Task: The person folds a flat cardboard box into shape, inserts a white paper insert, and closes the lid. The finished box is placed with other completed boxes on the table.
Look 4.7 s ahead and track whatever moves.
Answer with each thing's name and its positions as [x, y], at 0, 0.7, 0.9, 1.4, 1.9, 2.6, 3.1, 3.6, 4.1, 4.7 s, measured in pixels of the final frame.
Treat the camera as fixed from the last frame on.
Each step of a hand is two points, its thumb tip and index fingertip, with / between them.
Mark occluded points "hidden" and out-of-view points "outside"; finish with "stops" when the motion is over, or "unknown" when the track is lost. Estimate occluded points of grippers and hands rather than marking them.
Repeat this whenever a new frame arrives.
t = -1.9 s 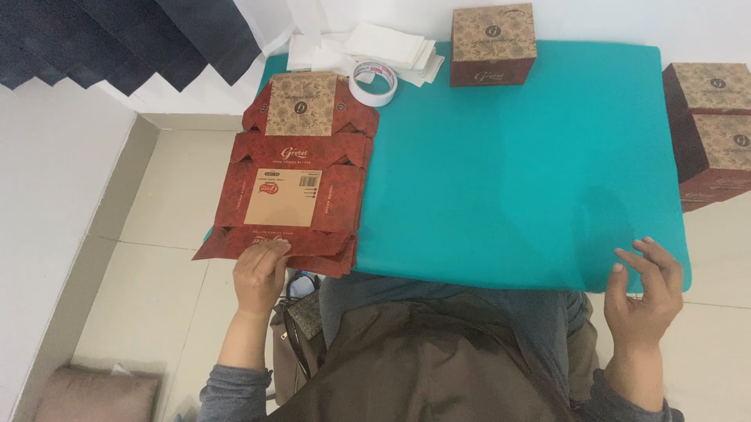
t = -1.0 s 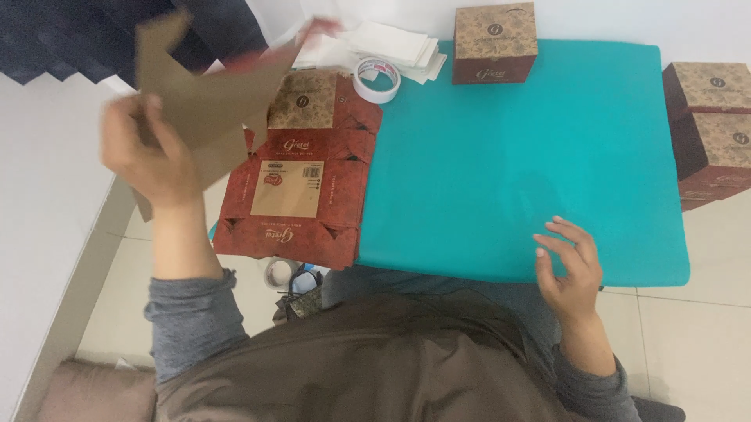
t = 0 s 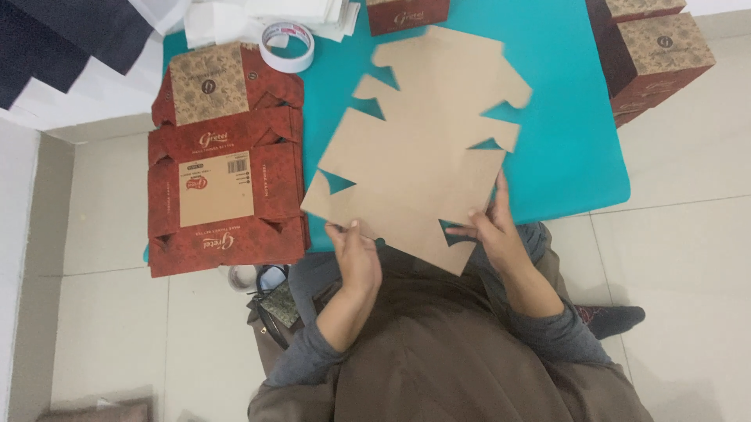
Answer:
flat die-cut cardboard box blank: [420, 150] [381, 158] [372, 161] [384, 149] [396, 125] [398, 139] [392, 137] [391, 139] [394, 133] [396, 124]
assembled red and tan box: [407, 14] outside outside outside outside stops
left hand: [354, 223]/[333, 212] [353, 253]/[367, 260] [352, 254]/[363, 265] [357, 248]/[374, 255] [375, 218]/[375, 207] [374, 258]/[376, 243] [416, 249]/[418, 218] [414, 247]/[424, 220] [383, 269]/[389, 254] [347, 254]/[343, 236]
right hand: [470, 214]/[500, 169] [379, 28]/outside [356, 14]/outside outside [503, 121]/[507, 86] [488, 206]/[493, 186] [439, 247]/[435, 221] [434, 236]/[435, 197] [435, 233]/[439, 208] [469, 212]/[479, 184]

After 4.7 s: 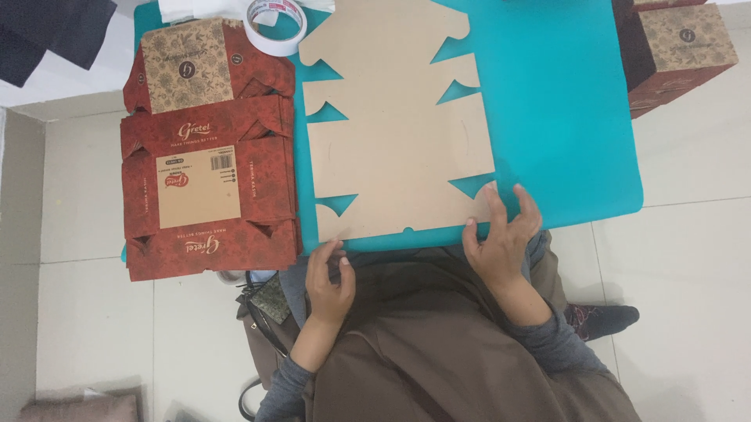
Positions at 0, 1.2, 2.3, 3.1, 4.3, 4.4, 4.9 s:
left hand: [341, 259]/[337, 240] [396, 230]/[368, 185] [425, 225]/[427, 197] [430, 211]/[422, 173] [377, 222]/[387, 171] [394, 212]/[389, 169] [405, 154]/[373, 98]
right hand: [472, 218]/[486, 189] [409, 257]/[402, 220] [430, 203]/[433, 149] [427, 187]/[430, 137] [421, 211]/[440, 171] stops

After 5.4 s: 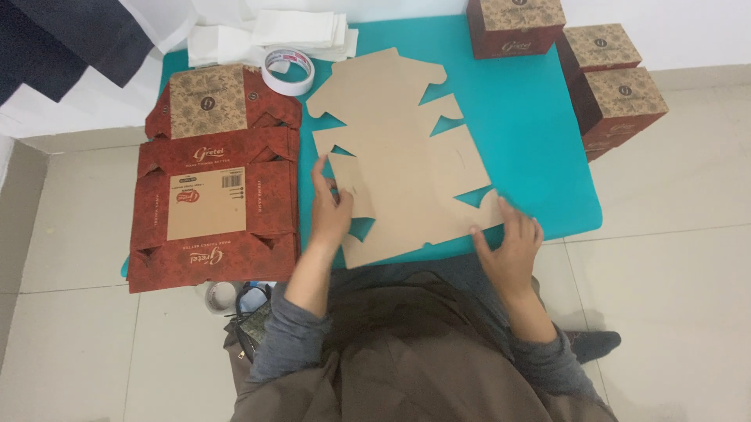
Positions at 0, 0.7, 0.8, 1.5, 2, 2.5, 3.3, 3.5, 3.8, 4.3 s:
flat die-cut cardboard box blank: [397, 155] [437, 148] [455, 151] [393, 166] [372, 170] [378, 173] [437, 150] [407, 155] [394, 158] [395, 154]
left hand: [340, 196]/[321, 158] [411, 210]/[415, 197] [382, 188]/[381, 174] [284, 183]/[286, 155] [422, 229]/[427, 190] [437, 254]/[434, 203] [343, 208]/[344, 169] [389, 224]/[378, 186] [360, 231]/[367, 201] [312, 211]/[332, 188]
right hand: [474, 231]/[499, 201] [538, 121]/[536, 83] [555, 119]/[558, 81] [486, 166]/[501, 113] [442, 232]/[437, 193] [422, 133]/[434, 98] [484, 229]/[485, 223] [430, 290]/[419, 274] [512, 204]/[515, 189] [510, 141]/[505, 134]

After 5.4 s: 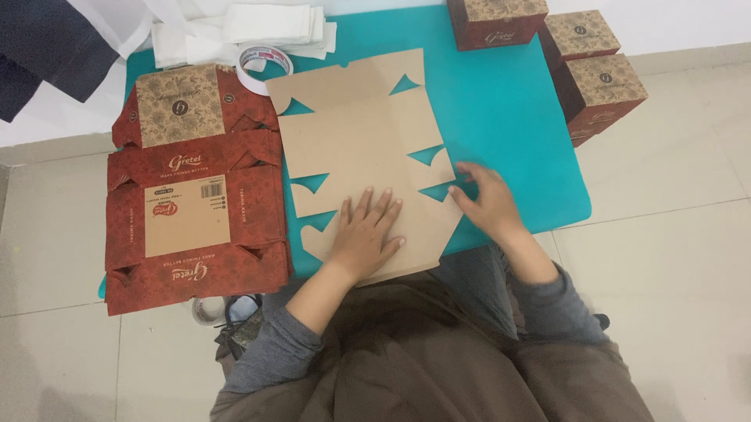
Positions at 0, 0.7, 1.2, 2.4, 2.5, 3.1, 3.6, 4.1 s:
flat die-cut cardboard box blank: [366, 164] [377, 164] [380, 162] [392, 162] [392, 162] [391, 161] [393, 162] [387, 159]
left hand: [403, 239]/[399, 204] [418, 241]/[405, 185] [420, 244]/[407, 198] [388, 226]/[375, 184] [389, 212]/[371, 171] [341, 208]/[319, 172] [418, 263]/[422, 221] [419, 254]/[420, 214]
right hand: [453, 189]/[459, 167] [423, 220]/[419, 195] [415, 215]/[419, 177] [436, 222]/[441, 187] [436, 221]/[441, 187] [468, 225]/[488, 194] [435, 280]/[430, 243] [420, 271]/[424, 215]

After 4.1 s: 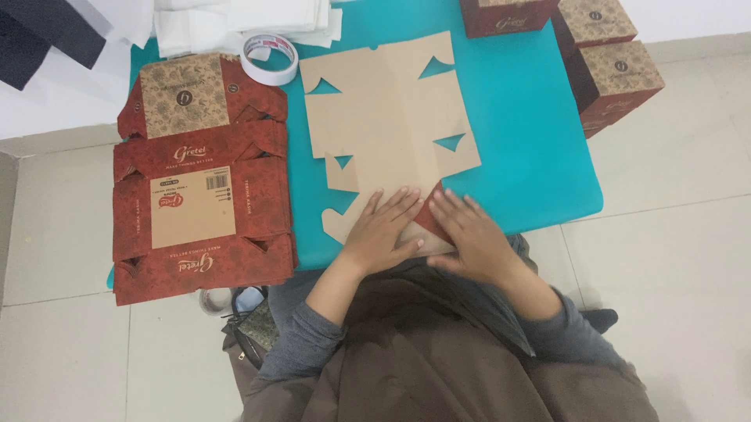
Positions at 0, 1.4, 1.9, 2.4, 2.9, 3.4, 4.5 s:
flat die-cut cardboard box blank: [391, 147] [404, 124] [405, 120] [407, 119] [409, 121] [452, 157] [413, 179]
left hand: [423, 244]/[424, 203] [405, 216]/[388, 170] [363, 209]/[352, 164] [409, 250]/[412, 214] [392, 233]/[391, 216] [456, 259]/[460, 247] [448, 258]/[458, 227]
right hand: [423, 261]/[428, 204] [440, 231]/[436, 208] [453, 219]/[460, 193] [416, 242]/[407, 219] [445, 227]/[443, 206] [569, 207]/[556, 209] [484, 206]/[506, 149]

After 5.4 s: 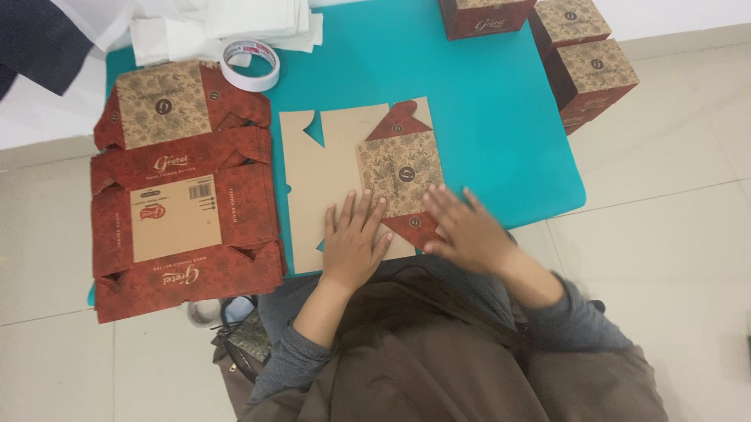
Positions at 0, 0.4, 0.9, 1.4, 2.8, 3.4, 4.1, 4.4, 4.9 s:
flat die-cut cardboard box blank: [370, 188] [370, 184] [366, 184] [407, 175] [346, 189] [349, 199] [420, 138] [408, 139] [395, 154]
left hand: [391, 234]/[384, 201] [392, 234]/[384, 200] [353, 239]/[342, 204] [350, 237]/[343, 210] [320, 229]/[296, 195] [409, 243]/[396, 192] [327, 199]/[298, 168] [332, 197]/[301, 168] [321, 202]/[301, 177]
right hand: [420, 246]/[422, 202] [411, 179]/[425, 135] [397, 232]/[416, 182] [521, 177]/[503, 199] [374, 270]/[387, 213] [380, 257]/[413, 190] [521, 93]/[521, 73] [485, 76]/[480, 54] [475, 162]/[493, 125]

